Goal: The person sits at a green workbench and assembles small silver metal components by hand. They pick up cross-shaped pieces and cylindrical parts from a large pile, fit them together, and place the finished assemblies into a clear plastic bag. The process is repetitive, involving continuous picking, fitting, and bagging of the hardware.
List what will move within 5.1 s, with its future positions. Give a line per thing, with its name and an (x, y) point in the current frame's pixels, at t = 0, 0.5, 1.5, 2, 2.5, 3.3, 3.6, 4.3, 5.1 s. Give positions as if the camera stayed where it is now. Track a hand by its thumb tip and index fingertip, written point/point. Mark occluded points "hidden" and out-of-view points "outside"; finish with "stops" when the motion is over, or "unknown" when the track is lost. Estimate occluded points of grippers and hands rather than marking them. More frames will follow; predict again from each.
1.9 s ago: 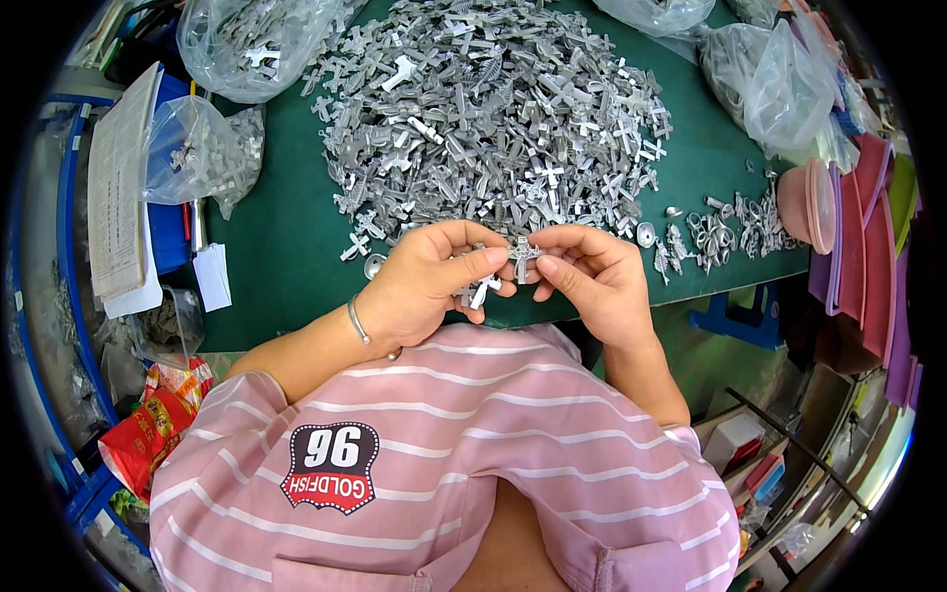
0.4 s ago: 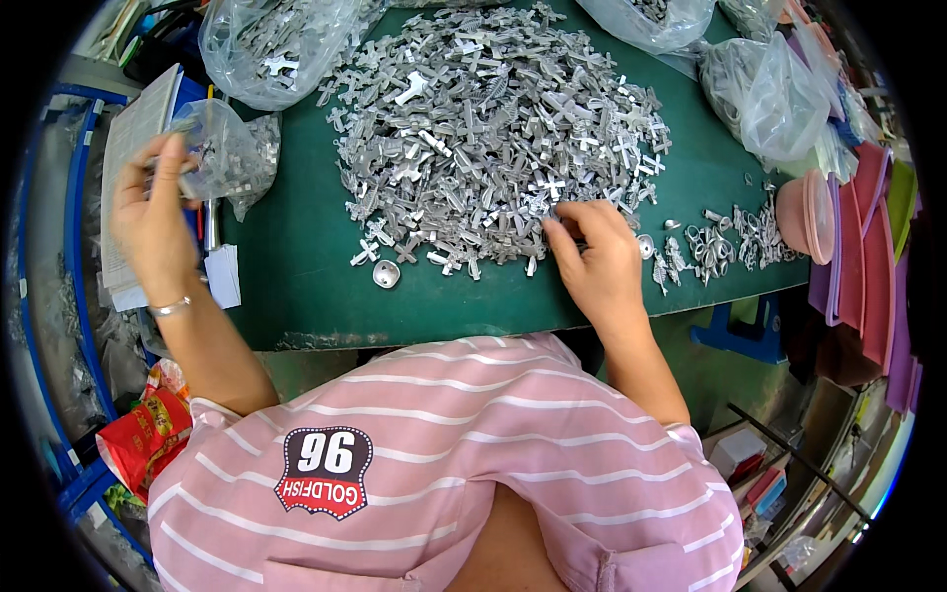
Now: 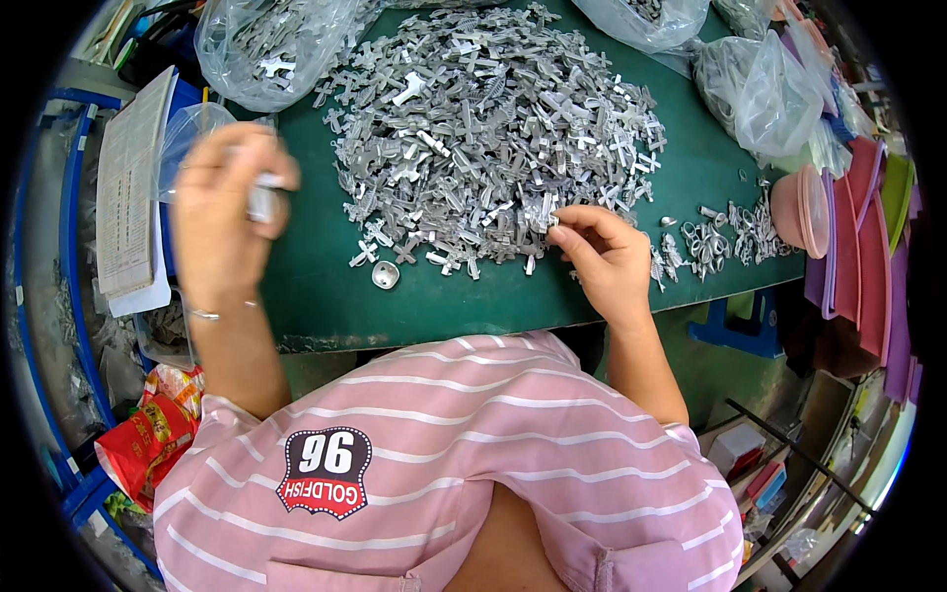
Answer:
handful of silver metal crosses: (263, 197) (477, 272) (481, 289) (473, 279) (471, 278) (471, 269) (477, 288) (448, 265) (418, 254)
silver metal cross: (543, 216) (531, 253) hidden hidden hidden hidden hidden hidden hidden
silver metal cross: hidden hidden hidden hidden (560, 187) (510, 232) (523, 238) (510, 243) hidden
left hand: (263, 143)/(269, 136) (508, 238)/(513, 239) (497, 242)/(508, 255) (489, 237)/(494, 247) (496, 244)/(494, 248) (483, 223)/(489, 228) (496, 247)/(500, 252) (477, 251)/(480, 243) (457, 261)/(460, 252)
right hand: (555, 233)/(557, 218) (552, 256)/(540, 236) (554, 199)/(561, 183) (560, 208)/(571, 189) (571, 199)/(576, 187) (539, 232)/(535, 210) (548, 233)/(543, 218) (543, 253)/(544, 236) (527, 266)/(529, 242)

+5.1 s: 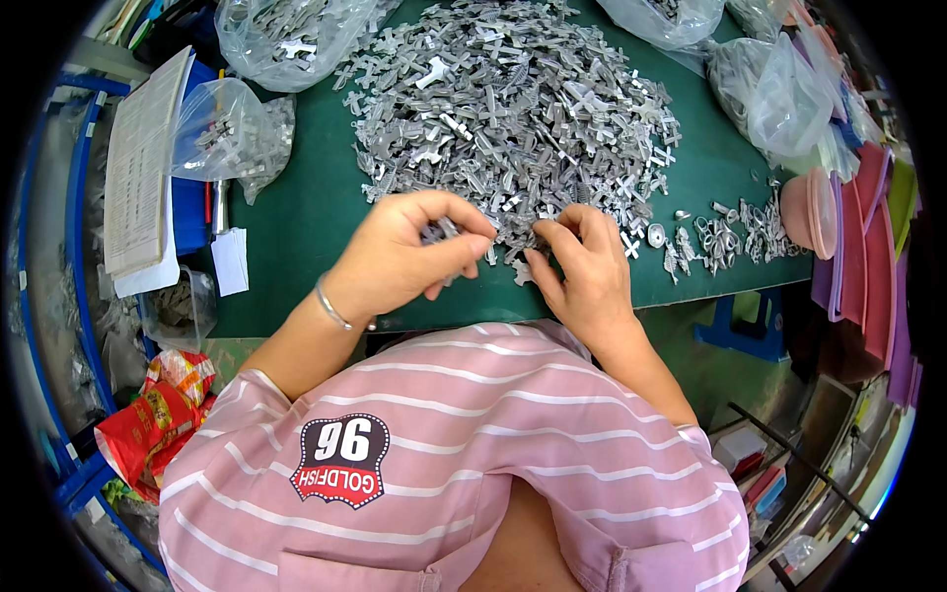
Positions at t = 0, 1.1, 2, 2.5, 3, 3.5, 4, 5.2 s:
handful of silver metal crosses: (440, 234) (479, 237) (476, 260) (481, 263) (486, 254) (612, 133) hidden hidden
silver metal cross: hidden hidden (548, 220) (531, 230) (508, 236) hidden hidden hidden
left hand: (479, 242)/(482, 234) (516, 236)/(516, 223) (503, 231)/(506, 236) (506, 228)/(516, 232) (494, 206)/(517, 217) (562, 190)/(568, 145) (453, 212)/(457, 202) (489, 202)/(512, 217)
right hand: (545, 252)/(548, 227) (553, 225)/(549, 208) (558, 231)/(558, 213) (551, 244)/(551, 224) (537, 263)/(534, 250) (655, 97)/(621, 78) (562, 193)/(562, 180) (536, 245)/(533, 228)

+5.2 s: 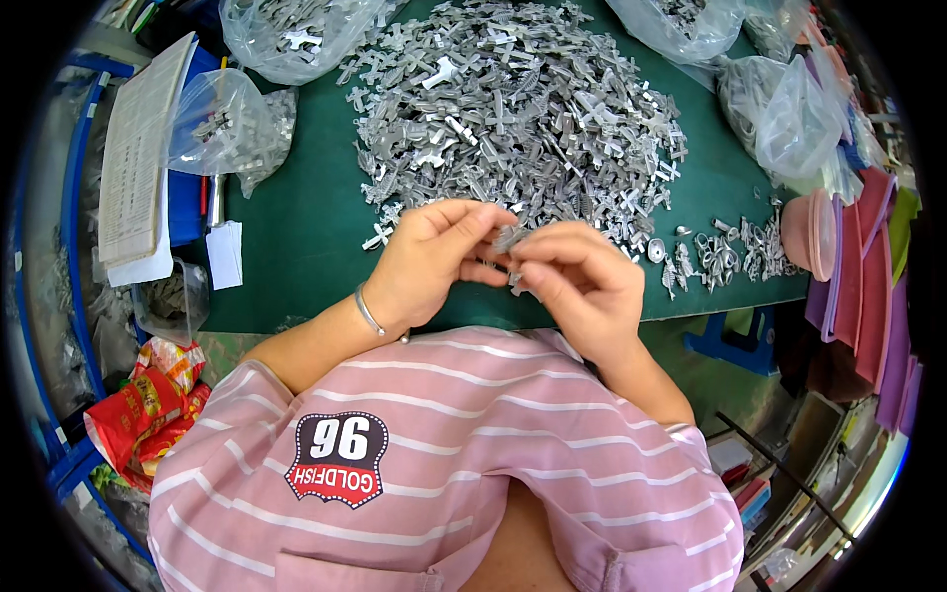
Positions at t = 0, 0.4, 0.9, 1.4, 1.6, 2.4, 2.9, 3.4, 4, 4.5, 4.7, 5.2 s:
handful of silver metal crosses: hidden hidden hidden hidden hidden (485, 252) hidden hidden (452, 270) (452, 258) (452, 253) (452, 240)
silver metal cross: hidden hidden hidden (518, 248) (521, 246) (494, 247) hidden hidden hidden hidden hidden hidden
silver metal cross: hidden hidden hidden hidden hidden hidden (500, 257) (522, 247) hidden hidden hidden hidden
silver metal cross: hidden hidden hidden hidden hidden hidden hidden hidden (536, 236) (512, 247) (514, 234) (520, 239)
left hand: (490, 211)/(512, 226) (471, 221)/(475, 223) (489, 248)/(489, 237) (500, 248)/(502, 248) (496, 242)/(503, 246) (486, 252)/(515, 221) (493, 240)/(515, 226) (498, 246)/(509, 241) (484, 220)/(498, 232) (487, 249)/(497, 242) (490, 241)/(498, 226) (493, 239)/(499, 228)
right hand: (536, 257)/(534, 240) (514, 249)/(520, 230) (537, 242)/(533, 227) (547, 239)/(528, 232) (549, 238)/(530, 229) (561, 214)/(568, 199) (515, 269)/(518, 236) (546, 237)/(531, 232) (547, 248)/(552, 234) (529, 263)/(533, 249) (530, 267)/(533, 257) (534, 271)/(542, 267)

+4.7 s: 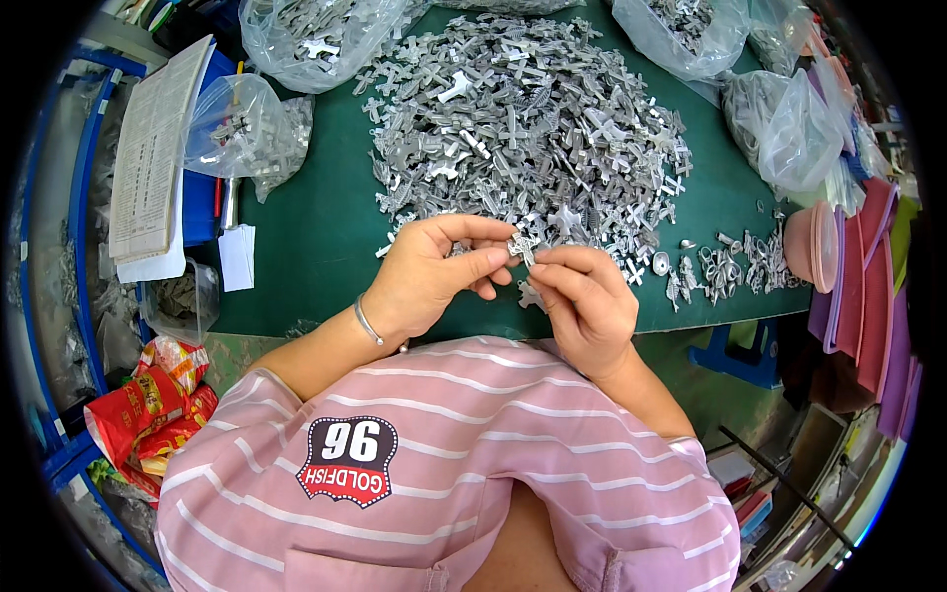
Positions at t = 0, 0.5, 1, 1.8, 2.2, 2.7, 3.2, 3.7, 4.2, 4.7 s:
handful of silver metal crosses: (463, 262) (464, 250) (466, 275) (463, 244) (464, 246) (476, 276) (459, 276) stops
silver metal cross: hidden hidden hidden (526, 246) (527, 250) (496, 263) hidden hidden hidden hidden
silver metal cross: hidden hidden hidden hidden hidden hidden (521, 195) (523, 237) hidden hidden
left hand: (501, 252)/(509, 238) (503, 250)/(510, 239) (486, 233)/(498, 240) (495, 239)/(500, 239) (501, 244)/(514, 239) (498, 239)/(512, 238) (488, 239)/(493, 240) (498, 244)/(502, 238) (491, 241)/(495, 244) (491, 236)/(495, 241)
right hand: (538, 278)/(542, 268) (543, 282)/(550, 278) (552, 272)/(550, 248) (540, 259)/(537, 241) (561, 241)/(547, 222) (527, 278)/(529, 264) (550, 211)/(550, 199) (538, 259)/(546, 242) (525, 218)/(517, 196) (534, 227)/(529, 205)

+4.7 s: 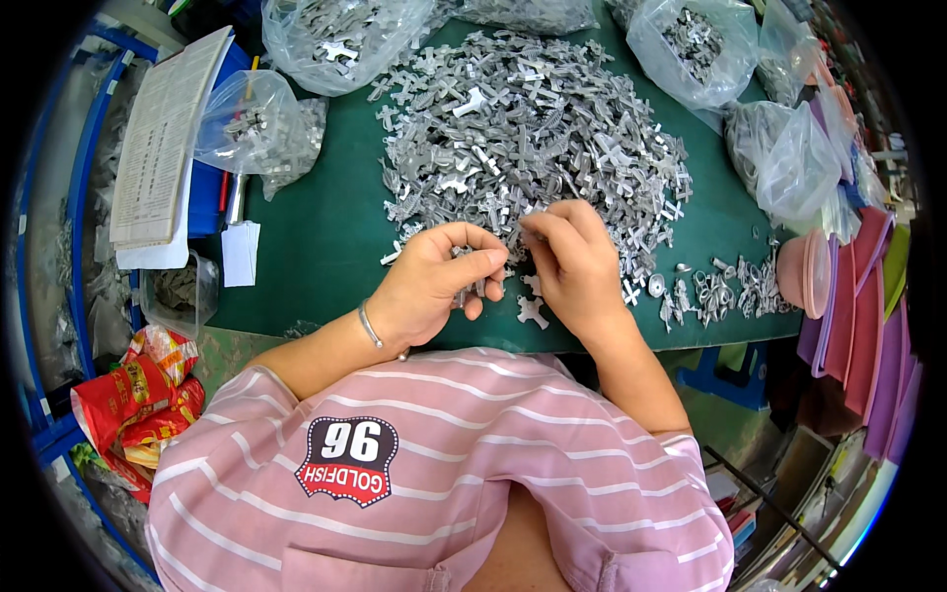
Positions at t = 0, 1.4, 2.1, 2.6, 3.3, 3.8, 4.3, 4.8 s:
handful of silver metal crosses: (468, 289) (478, 296) (480, 302) (483, 299) (486, 300) (483, 293) (484, 311) (485, 304)
silver metal cross: hidden (547, 237) (532, 268) (512, 286) hidden hidden hidden hidden
left hand: (497, 251)/(500, 256) (506, 271)/(506, 269) (505, 264)/(517, 266) (504, 257)/(522, 267) (507, 260)/(513, 266) (504, 257)/(509, 260) (502, 270)/(514, 285) (507, 266)/(517, 271)
right hand: (538, 244)/(535, 223) (552, 243)/(560, 225) (555, 269)/(554, 249) (553, 284)/(550, 278) (548, 261)/(548, 251) (545, 273)/(559, 262) (555, 244)/(560, 231) (539, 276)/(541, 259)

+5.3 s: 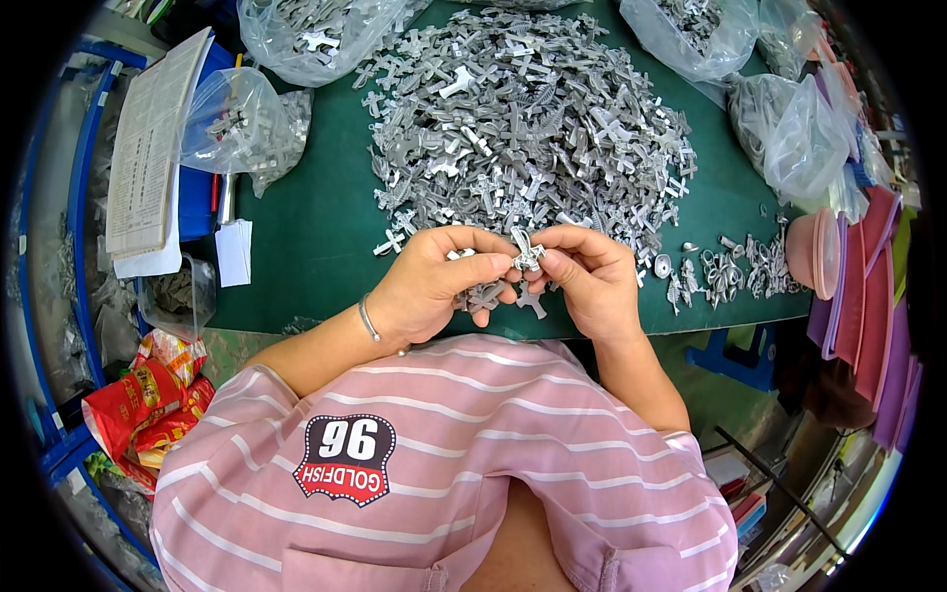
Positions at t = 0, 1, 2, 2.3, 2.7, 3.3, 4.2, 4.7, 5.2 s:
handful of silver metal crosses: (478, 293) (709, 49) hidden hidden hidden hidden hidden hidden hidden
silver metal cross: hidden hidden (508, 214) (525, 229) (518, 234) hidden hidden hidden hidden
silver metal cross: hidden hidden hidden hidden hidden hidden hidden (536, 222) (513, 228)
left hand: (502, 256)/(512, 257) (513, 174)/(521, 159) (494, 218)/(498, 190) (504, 232)/(506, 212) (493, 220)/(506, 222) (458, 222)/(467, 224) (481, 245)/(481, 239) (263, 122)/(261, 110) (490, 243)/(491, 226)
right hand: (542, 254)/(531, 238) (731, 36)/(698, 4) (525, 220)/(525, 199) (549, 221)/(539, 211) (547, 239)/(535, 225) (514, 242)/(515, 234) (535, 270)/(539, 254) (546, 239)/(548, 225) (537, 240)/(538, 231)

